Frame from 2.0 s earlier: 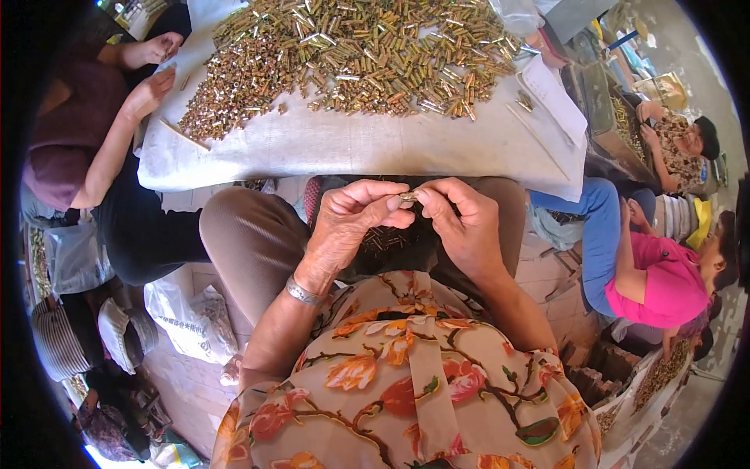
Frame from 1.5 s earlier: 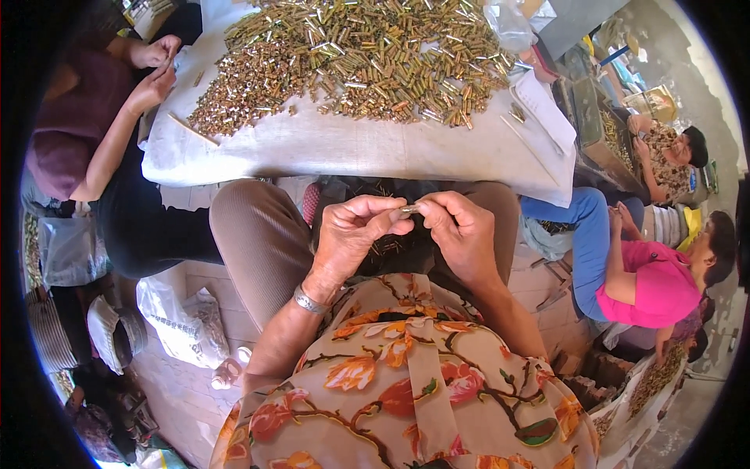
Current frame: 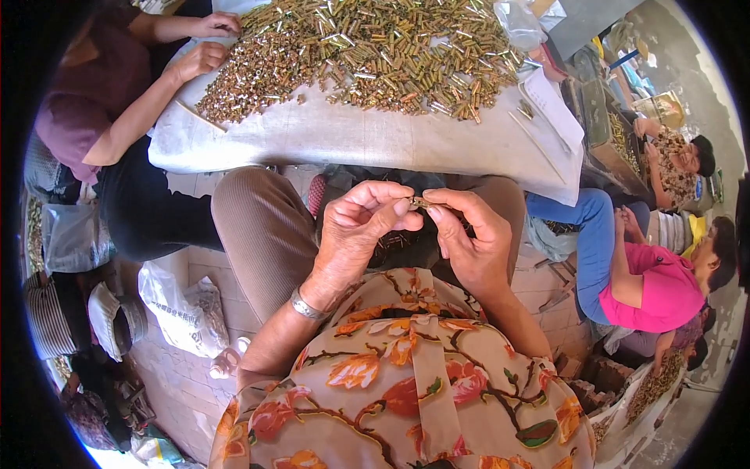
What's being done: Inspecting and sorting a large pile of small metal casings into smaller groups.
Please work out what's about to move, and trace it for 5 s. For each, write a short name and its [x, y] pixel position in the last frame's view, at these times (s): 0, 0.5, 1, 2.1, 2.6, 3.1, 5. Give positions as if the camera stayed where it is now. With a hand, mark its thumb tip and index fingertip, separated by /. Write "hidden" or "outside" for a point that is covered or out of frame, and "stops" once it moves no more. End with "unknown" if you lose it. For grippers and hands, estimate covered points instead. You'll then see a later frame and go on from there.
brass metal casing: [417, 203] [417, 208] [411, 231] hidden hidden hidden hidden
brass metal casing: hidden hidden hidden hidden [422, 170] [418, 190] hidden
left hand: [402, 205]/[408, 192] [397, 209]/[402, 197] [399, 231]/[405, 210] [366, 113]/[362, 110] [388, 180]/[396, 169] [394, 197]/[392, 181] [332, 108]/[325, 95]
right hand: [435, 214]/[433, 198] [435, 214]/[433, 199] [427, 229]/[415, 223] [408, 104]/[413, 97] [436, 163]/[431, 158] [432, 191]/[433, 180] [473, 129]/[475, 121]

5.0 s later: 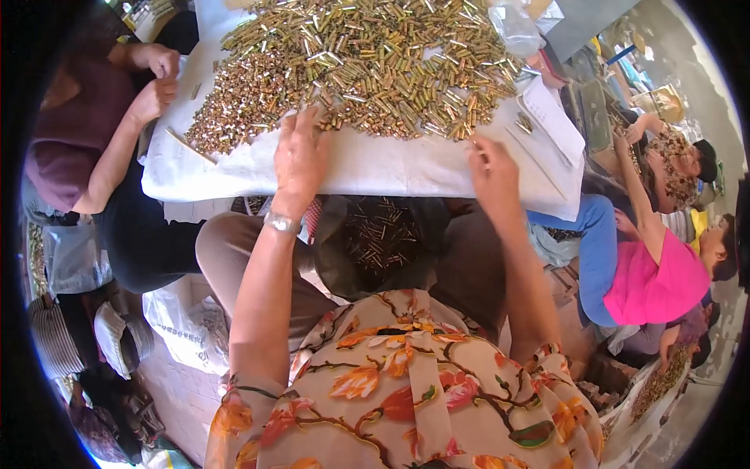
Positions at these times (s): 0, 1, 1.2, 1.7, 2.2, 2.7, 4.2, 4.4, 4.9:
brass metal casing: hidden [428, 184] [421, 213] [409, 232] [402, 234] [404, 279] hidden hidden hidden
brass metal casing: hidden hidden hidden hidden hidden hidden [426, 195] [428, 225] [425, 240]
left hand: [325, 132]/[317, 119] [351, 158]/[349, 150] [388, 212]/[396, 199] [389, 235]/[389, 215] [388, 239]/[384, 218] [398, 285]/[398, 270] [391, 216]/[397, 202] [393, 241]/[399, 226] [398, 248]/[394, 230]
right hand: [472, 151]/[475, 141] [439, 194]/[431, 181] [433, 223]/[426, 209] [422, 241]/[419, 225] [424, 241]/[417, 228] [421, 271]/[409, 271] [433, 209]/[425, 189] [433, 232]/[433, 212] [433, 248]/[440, 231]

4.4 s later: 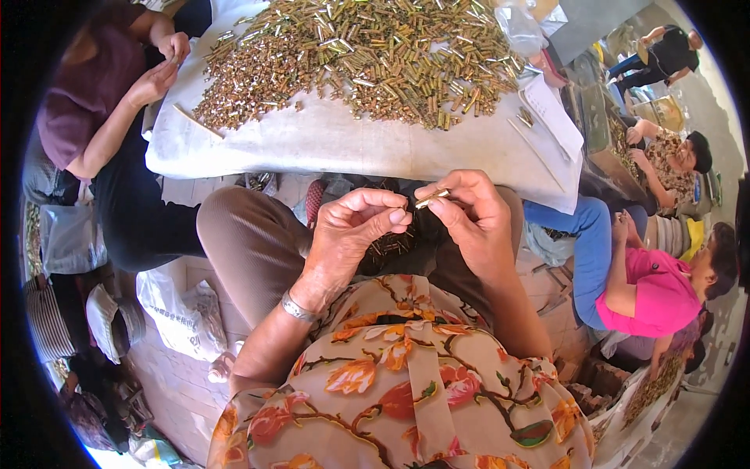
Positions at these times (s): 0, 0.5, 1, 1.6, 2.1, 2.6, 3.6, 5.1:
brass metal casing: [431, 198] [428, 213] [415, 212] [413, 211] [408, 212] [406, 245] [406, 211] [407, 224]
left hand: [396, 215]/[402, 201] [401, 221]/[397, 203] [398, 219]/[389, 198] [397, 224]/[393, 205] [391, 219]/[390, 196] [394, 241]/[407, 234] [392, 212]/[401, 204] [389, 230]/[391, 217]
right hand: [435, 205]/[435, 187] [435, 220]/[443, 204] [432, 221]/[432, 207] [431, 216]/[430, 202] [429, 211]/[427, 200] [424, 235]/[409, 233] [422, 209]/[420, 203] [426, 227]/[419, 214]

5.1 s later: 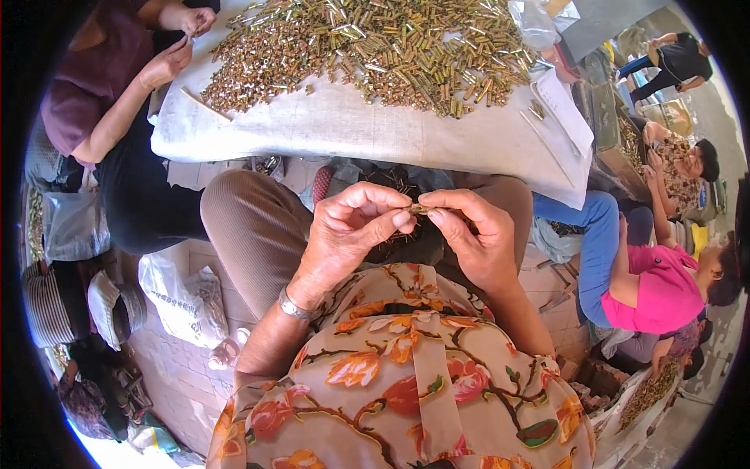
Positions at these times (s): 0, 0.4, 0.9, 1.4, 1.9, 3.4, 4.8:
brass metal casing: [418, 210] [416, 246] [412, 205] [413, 195] hidden hidden hidden
brass metal casing: hidden hidden hidden hidden hidden [420, 188] [420, 210]
left hand: [400, 215]/[403, 202] [407, 246]/[400, 231] [395, 199]/[405, 191] [400, 194]/[405, 191] [364, 120]/[363, 111] [397, 189]/[401, 181] [405, 215]/[412, 208]
right hand: [438, 214]/[432, 200] [435, 245]/[419, 237] [432, 204]/[422, 194] [434, 193]/[429, 183] [466, 129]/[467, 128] [441, 199]/[436, 180] [436, 211]/[420, 208]

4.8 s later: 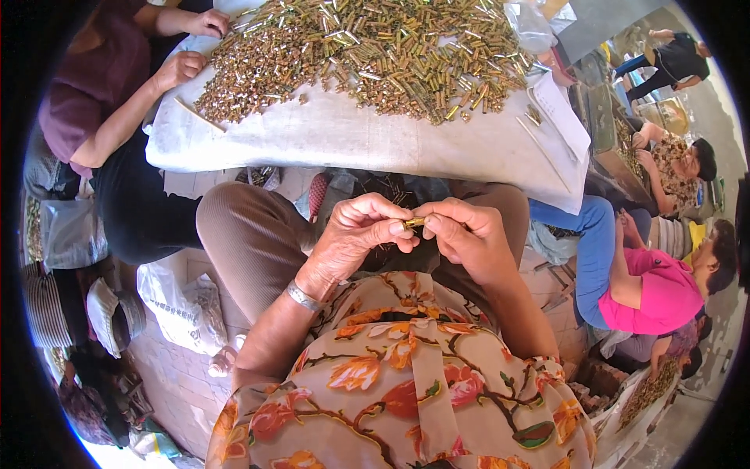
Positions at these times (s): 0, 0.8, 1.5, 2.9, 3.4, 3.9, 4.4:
brass metal casing: [415, 223] [458, 195] hidden hidden hidden hidden hidden
brass metal casing: hidden hidden [446, 113] [412, 215] [412, 217] [413, 252] [408, 216]
left hand: [399, 228]/[407, 221] [374, 164]/[381, 164] [359, 112]/[361, 104] [397, 216]/[400, 203] [401, 221]/[403, 207] [406, 254]/[413, 234] [390, 210]/[403, 203]
right hand: [431, 224]/[415, 220] [461, 164]/[450, 176] [457, 118]/[462, 114] [430, 222]/[429, 207] [429, 226]/[427, 212] [429, 245]/[417, 241] [426, 215]/[414, 211]

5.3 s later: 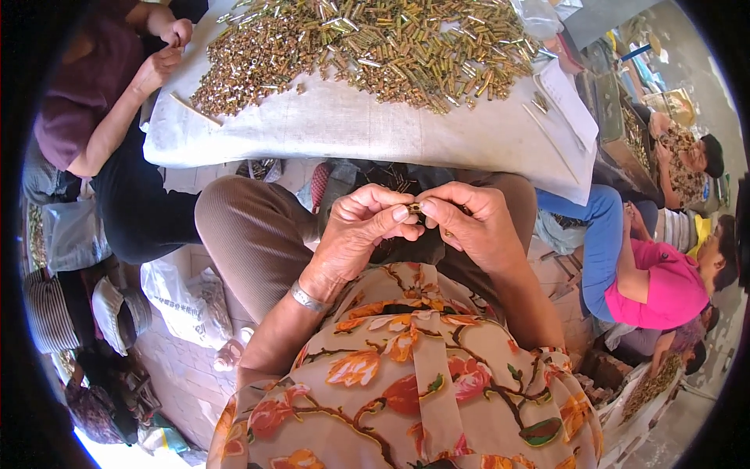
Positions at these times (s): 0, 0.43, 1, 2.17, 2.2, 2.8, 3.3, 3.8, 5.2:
brass metal casing: [415, 209] [415, 235] hidden hidden hidden hidden hidden hidden hidden
brass metal casing: hidden hidden [449, 104] [436, 169] [434, 171] [445, 191] [429, 195] [427, 224] [427, 194]
left hand: [399, 209]/[409, 202] [407, 233]/[415, 210] [426, 117]/[429, 107] [414, 163]/[418, 154] [412, 168]/[417, 159] [407, 199]/[405, 178] [410, 203]/[407, 182] [411, 226]/[415, 211] [412, 196]/[415, 190]
right hand: [431, 206]/[420, 208] [428, 225]/[417, 230] [453, 116]/[454, 110] [452, 177]/[449, 162] [449, 182]/[446, 166] [448, 201]/[456, 182] [445, 205]/[448, 186] [448, 219]/[437, 208] [443, 191]/[433, 191]

